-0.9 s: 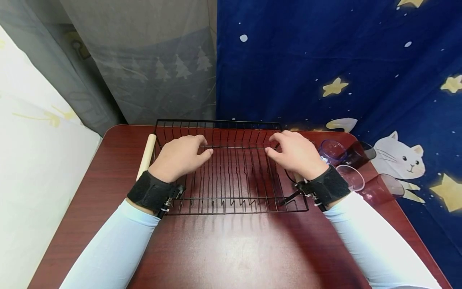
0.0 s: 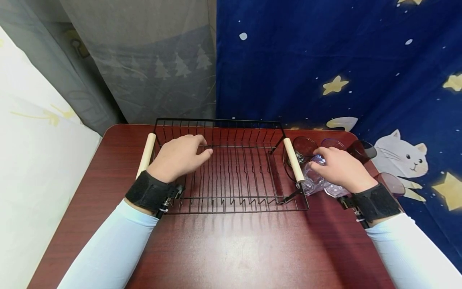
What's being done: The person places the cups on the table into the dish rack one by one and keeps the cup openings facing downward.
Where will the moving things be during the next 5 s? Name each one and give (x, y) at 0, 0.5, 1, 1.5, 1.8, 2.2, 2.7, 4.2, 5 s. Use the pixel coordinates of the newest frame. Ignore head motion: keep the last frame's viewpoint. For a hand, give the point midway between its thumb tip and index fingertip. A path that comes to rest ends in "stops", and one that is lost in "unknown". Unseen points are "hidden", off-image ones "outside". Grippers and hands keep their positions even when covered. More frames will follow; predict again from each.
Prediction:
clear faceted cup: (336, 188) (336, 188) (336, 188) (339, 182) (339, 181) (344, 183) (357, 163) (261, 150) (244, 149)
left hand: (212, 148) (213, 149) (212, 149) (211, 151) (211, 150) (212, 151) (214, 149) (233, 150) (236, 153)
right hand: (315, 159) (329, 165) (339, 169) (340, 171) (337, 173) (343, 176) (356, 157) (266, 146) (256, 150)

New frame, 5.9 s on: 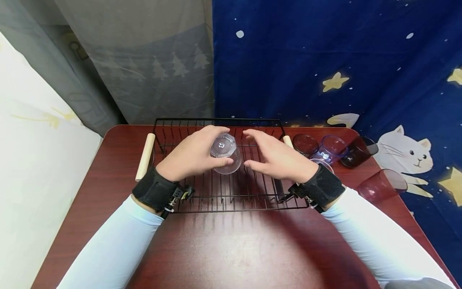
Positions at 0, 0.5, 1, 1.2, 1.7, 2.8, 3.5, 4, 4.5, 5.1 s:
clear faceted cup: (226, 153) (220, 148) (221, 146) stops
left hand: (234, 145) (228, 140) (231, 138) (231, 138) (231, 134) (221, 138) (217, 141) (217, 146) stops
right hand: (248, 148) (265, 147) (267, 152) (267, 152) (268, 153) (262, 144) (278, 138) (311, 133) (328, 142) (327, 144)

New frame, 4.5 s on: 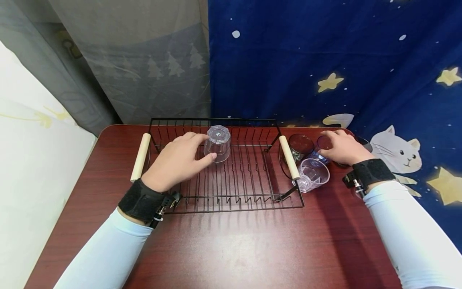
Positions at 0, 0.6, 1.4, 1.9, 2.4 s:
blue translucent cup: (323, 150) (321, 149) (326, 147) (339, 127) hidden
right hand: (324, 142) (322, 144) (330, 142) (339, 124) (315, 122)

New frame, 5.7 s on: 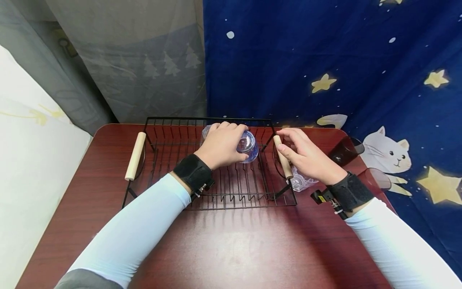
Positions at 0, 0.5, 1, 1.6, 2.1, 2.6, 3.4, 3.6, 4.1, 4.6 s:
left hand: (252, 143) (253, 143) (255, 138) (256, 136) (257, 132) (247, 135) (219, 148) (216, 148) (213, 149) unknown
right hand: (281, 139) (284, 144) (286, 144) (287, 144) (291, 142) (301, 146) (300, 165) (298, 168) (299, 171) (305, 170)

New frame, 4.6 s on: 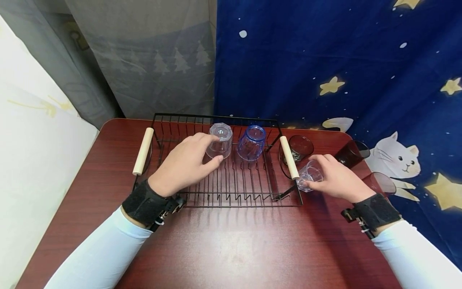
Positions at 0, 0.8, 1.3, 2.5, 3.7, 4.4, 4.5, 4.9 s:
clear faceted cup: (311, 176) (333, 157) (307, 149) (245, 161) (233, 164) (220, 174) stops
right hand: (311, 172) (336, 153) (312, 146) (256, 160) (253, 161) (273, 146) stops

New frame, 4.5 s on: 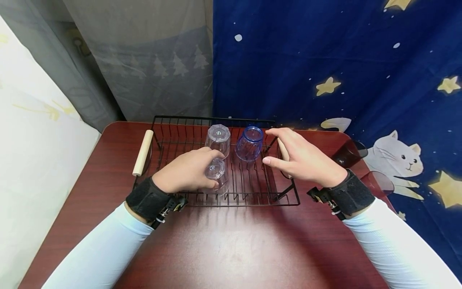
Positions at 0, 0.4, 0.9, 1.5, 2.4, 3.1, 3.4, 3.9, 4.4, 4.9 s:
smoky brown translucent cup: (295, 147) (295, 147) (295, 147) (295, 147) (295, 147) (295, 147) (293, 147) (298, 148) (308, 140) (313, 131)
left hand: (225, 171) (226, 171) (228, 159) (225, 145) (226, 147) (224, 144) (224, 147) (224, 147) (226, 147) (228, 149)
right hand: (269, 146) (269, 146) (269, 147) (280, 138) (297, 139) (293, 143) (293, 144) (298, 147) (311, 137) (313, 128)

